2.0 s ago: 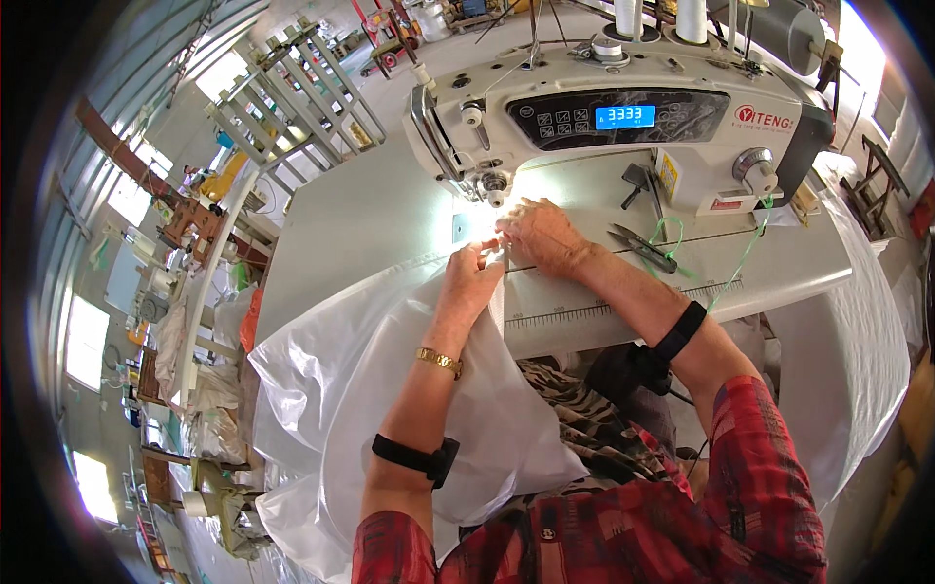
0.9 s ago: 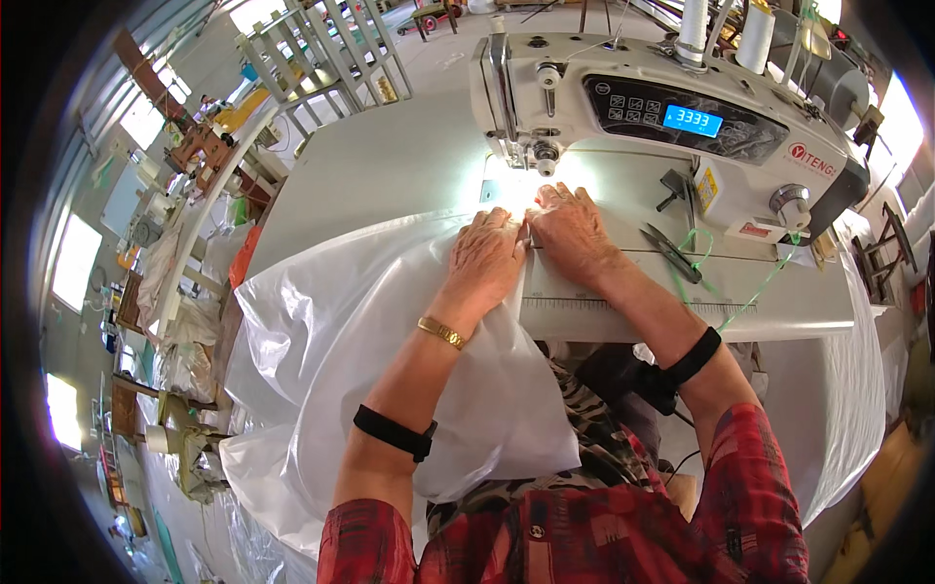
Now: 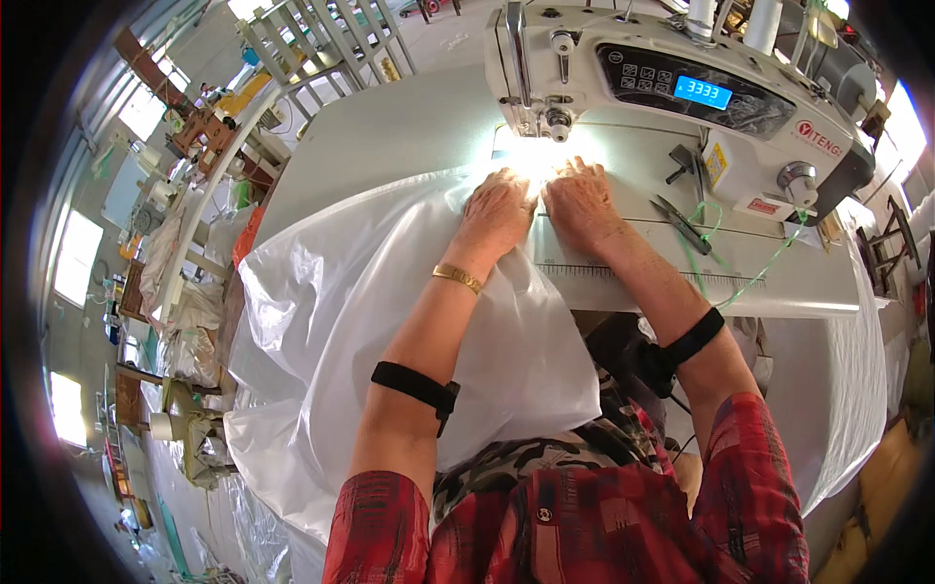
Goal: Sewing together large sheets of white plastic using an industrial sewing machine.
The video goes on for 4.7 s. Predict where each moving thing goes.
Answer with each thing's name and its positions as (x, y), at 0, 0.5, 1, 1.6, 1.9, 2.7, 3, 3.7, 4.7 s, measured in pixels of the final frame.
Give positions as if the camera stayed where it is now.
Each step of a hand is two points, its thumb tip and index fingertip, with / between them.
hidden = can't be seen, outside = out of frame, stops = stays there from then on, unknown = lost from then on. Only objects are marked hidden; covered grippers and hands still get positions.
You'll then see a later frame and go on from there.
large white plastic sheet: (402, 333) (405, 348) (398, 357) (400, 360) (398, 364) (401, 371) (390, 378) (376, 387) (340, 329)
left hand: (533, 196)/(526, 182) (550, 389)/(528, 350) (492, 446)/(488, 435) (494, 420)/(494, 416) (487, 426)/(486, 422) (484, 422)/(486, 425) (456, 424)/(456, 431) (503, 439)/(506, 435) (394, 389)/(399, 383)
right hand: (554, 200)/(556, 197) (577, 368)/(580, 361) (606, 369)/(615, 356) (499, 443)/(507, 429) (504, 458)/(508, 445) (504, 452)/(511, 457) (570, 391)/(584, 364) (517, 458)/(532, 446) (306, 405)/(282, 392)

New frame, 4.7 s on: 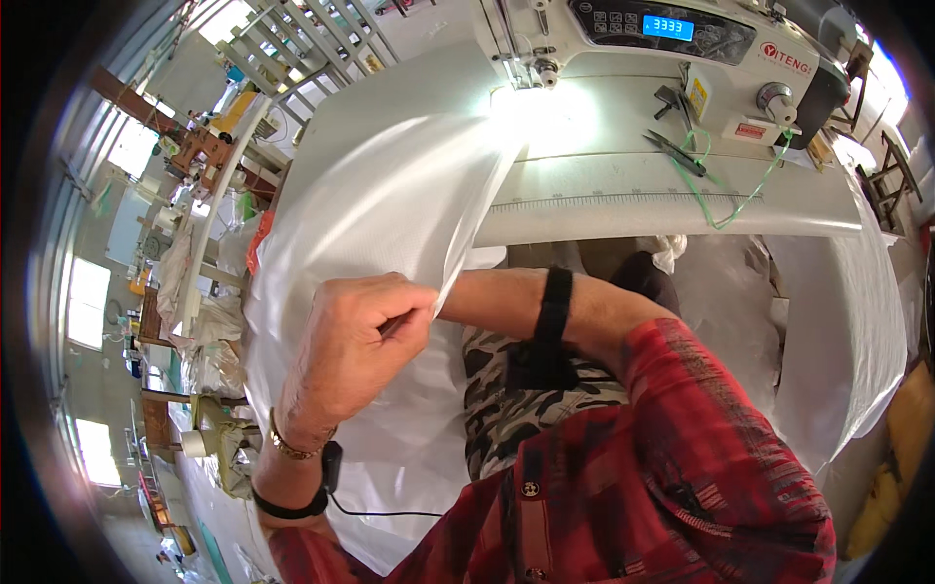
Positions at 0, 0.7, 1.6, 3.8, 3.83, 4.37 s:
large white plastic sheet: (365, 270) (378, 316) (368, 329) (394, 290) (394, 289) (406, 263)
left hand: (421, 313)/(426, 307) (486, 359)/(486, 356) (496, 341)/(480, 322) (509, 339)/(517, 319) (512, 340)/(519, 320) (524, 314)/(535, 295)
right hand: (337, 355)/(312, 350) (511, 274)/(497, 254) (507, 279)/(510, 266) (519, 163)/(527, 136) (519, 164)/(530, 136) (524, 170)/(546, 148)

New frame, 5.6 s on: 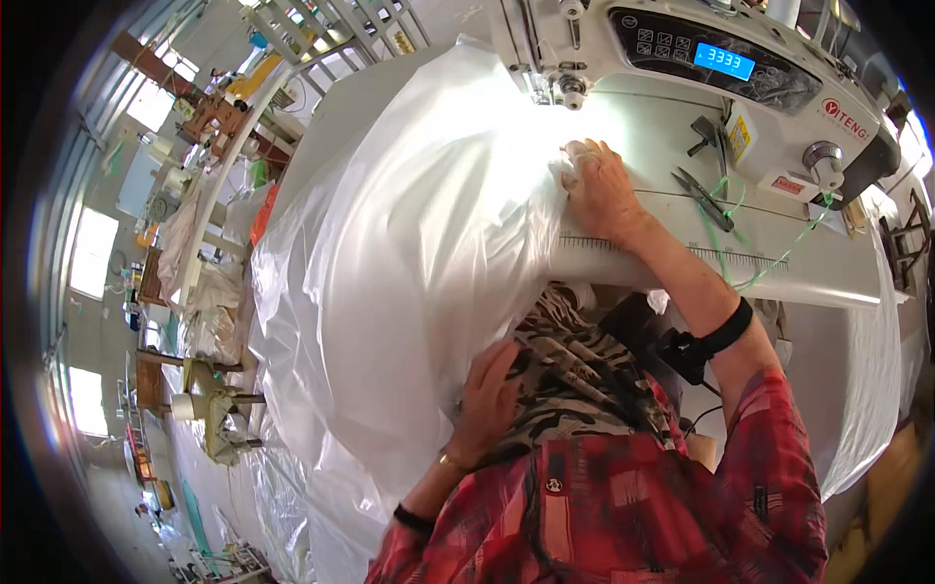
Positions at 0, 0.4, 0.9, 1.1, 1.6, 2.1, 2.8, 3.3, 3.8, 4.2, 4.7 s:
large white plastic sheet: (402, 277) (394, 280) (401, 288) (404, 286) (396, 288) (374, 312) (385, 333) (385, 364) (388, 347) (401, 351) (403, 346)
left hand: (514, 369)/(511, 334) (318, 398)/(274, 398) (337, 307)/(318, 300) (355, 363)/(343, 356) (395, 422)/(393, 407) (261, 391)/(289, 359) (369, 437)/(365, 410) (398, 404)/(390, 410) (471, 453)/(460, 414) (459, 429)/(471, 417) (436, 411)/(443, 405)
right hand: (566, 181)/(569, 152) (531, 314)/(536, 300) (505, 369)/(494, 367) (542, 379)/(517, 368) (511, 366)/(497, 348) (500, 323)/(503, 322) (538, 355)/(545, 342) (535, 501)/(539, 491) (634, 416)/(619, 393) (500, 428)/(503, 407) (510, 401)/(509, 408)

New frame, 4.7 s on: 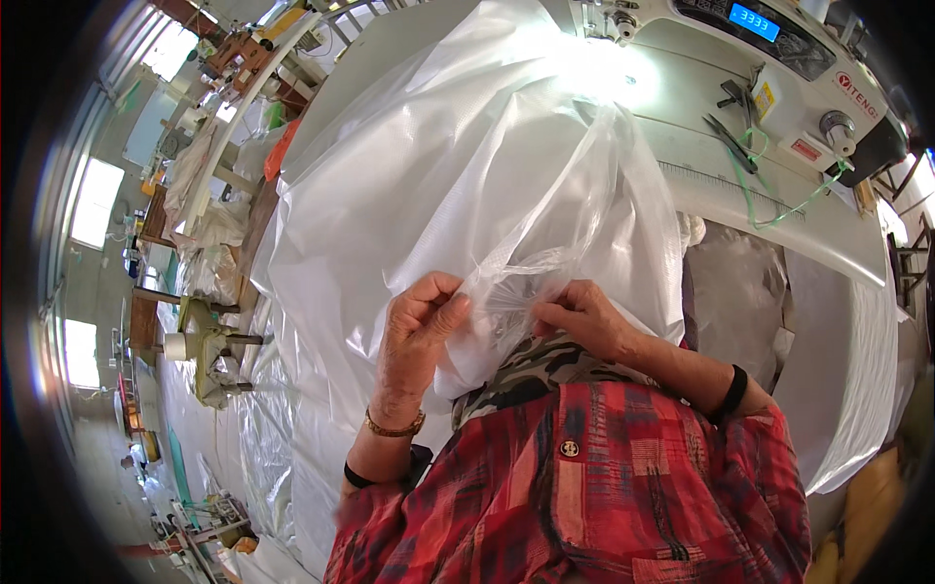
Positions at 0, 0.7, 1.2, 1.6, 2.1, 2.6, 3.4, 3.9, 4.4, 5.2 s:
left hand: (468, 296)/(475, 294) (481, 261)/(464, 282) (504, 268)/(493, 254) (519, 273)/(509, 269) (536, 261)/(525, 255) (543, 261)/(541, 259) (526, 229)/(515, 254) (556, 228)/(537, 245) (587, 258)/(568, 267) (549, 290)/(543, 295)
right hand: (537, 312)/(534, 322) (515, 312)/(520, 313) (569, 266)/(576, 245) (568, 259)/(597, 255) (576, 268)/(616, 229) (566, 265)/(568, 249) (657, 252)/(671, 233) (619, 315)/(614, 305) (585, 338)/(604, 343) (524, 396)/(514, 375)

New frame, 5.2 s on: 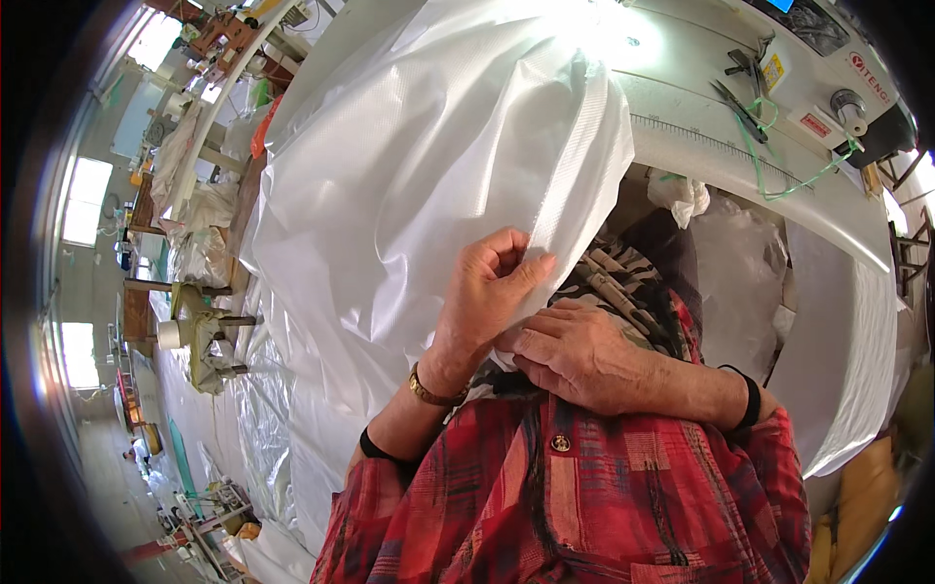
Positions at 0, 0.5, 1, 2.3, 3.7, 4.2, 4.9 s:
large white plastic sheet: (416, 212) (419, 216) (417, 193) (374, 97) (355, 118) (364, 170) (379, 189)
left hand: (549, 258)/(543, 263) (547, 262)/(550, 259) (484, 239)/(474, 242) (532, 226)/(539, 230) (433, 229)/(434, 229) (478, 252)/(479, 248) (481, 252)/(484, 237)
right hand: (523, 373)/(512, 350) (538, 358)/(528, 343) (611, 214)/(652, 163) (531, 194)/(556, 157) (374, 216)/(374, 201) (519, 193)/(512, 174) (506, 205)/(516, 199)

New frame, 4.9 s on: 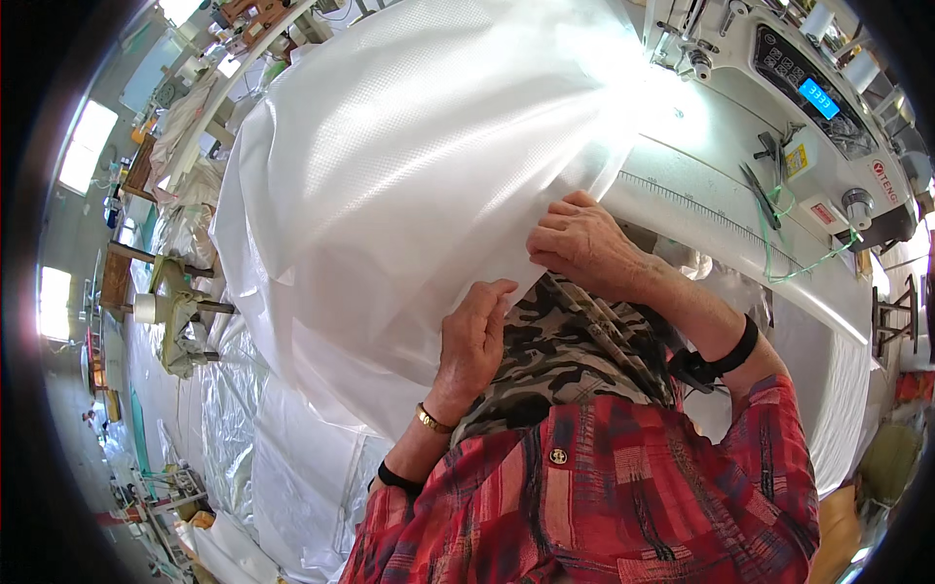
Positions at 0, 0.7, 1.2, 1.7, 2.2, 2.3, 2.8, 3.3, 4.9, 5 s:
large white plastic sheet: (409, 219) (407, 224) (399, 226) (399, 229) (402, 229) (399, 231) (416, 197) (421, 172) (465, 122) (460, 126)
left hand: (505, 300)/(509, 285) (518, 297)/(502, 288) (515, 293)/(509, 294) (507, 291)/(516, 276) (531, 304)/(528, 291) (527, 302)/(524, 290) (510, 302)/(526, 277) (526, 299)/(533, 287) (635, 201)/(637, 196) (634, 175)/(641, 168)
right hand: (536, 258)/(546, 253) (539, 278)/(535, 257) (537, 278)/(544, 268) (535, 263)/(543, 258) (550, 282)/(555, 273) (550, 282)/(555, 275) (537, 273)/(551, 252) (576, 240)/(602, 211) (633, 138)/(641, 128) (642, 137)/(642, 131)

